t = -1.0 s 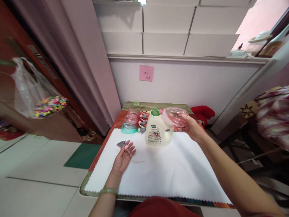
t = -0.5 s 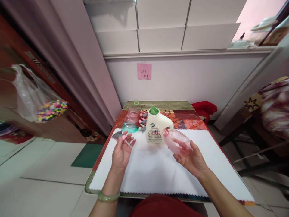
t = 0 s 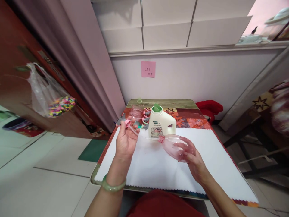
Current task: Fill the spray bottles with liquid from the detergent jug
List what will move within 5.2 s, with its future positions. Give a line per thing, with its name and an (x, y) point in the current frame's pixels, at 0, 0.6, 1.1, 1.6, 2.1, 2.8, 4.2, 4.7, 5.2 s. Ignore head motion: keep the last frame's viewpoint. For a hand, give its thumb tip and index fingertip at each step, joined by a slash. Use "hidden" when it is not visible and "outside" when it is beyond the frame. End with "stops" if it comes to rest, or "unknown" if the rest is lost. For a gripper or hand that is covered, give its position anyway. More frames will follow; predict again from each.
pink translucent spray bottle: (177, 147) (166, 143) (165, 144) (166, 146) (161, 147) (159, 145) (146, 153) (129, 139) (128, 135)
grey and pink spray trigger head: (126, 123) (141, 125) (142, 125) (142, 125) (142, 125) (140, 125) (139, 133) (142, 138) (142, 136)
left hand: (123, 122)/(130, 117) (142, 124)/(148, 122) (144, 125)/(150, 124) (143, 127)/(150, 125) (145, 127)/(151, 127) (141, 127)/(148, 126) (148, 152)/(142, 147) (127, 145)/(133, 134) (131, 141)/(120, 129)
right hand: (184, 152)/(180, 139) (163, 157)/(174, 135) (162, 152)/(170, 144) (160, 155)/(175, 136) (173, 138)/(154, 150) (172, 138)/(153, 151) (153, 166)/(153, 150) (167, 158)/(168, 155) (166, 159)/(167, 155)

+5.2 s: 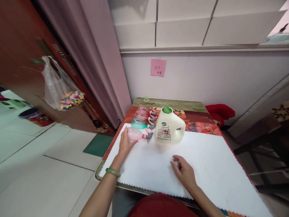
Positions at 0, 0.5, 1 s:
pink translucent spray bottle: (134, 134) (137, 130) (139, 127)
grey and pink spray trigger head: (148, 136) (150, 132) (151, 128)
left hand: (137, 141)/(126, 127) (139, 136)/(131, 124) (141, 132)/(130, 120)

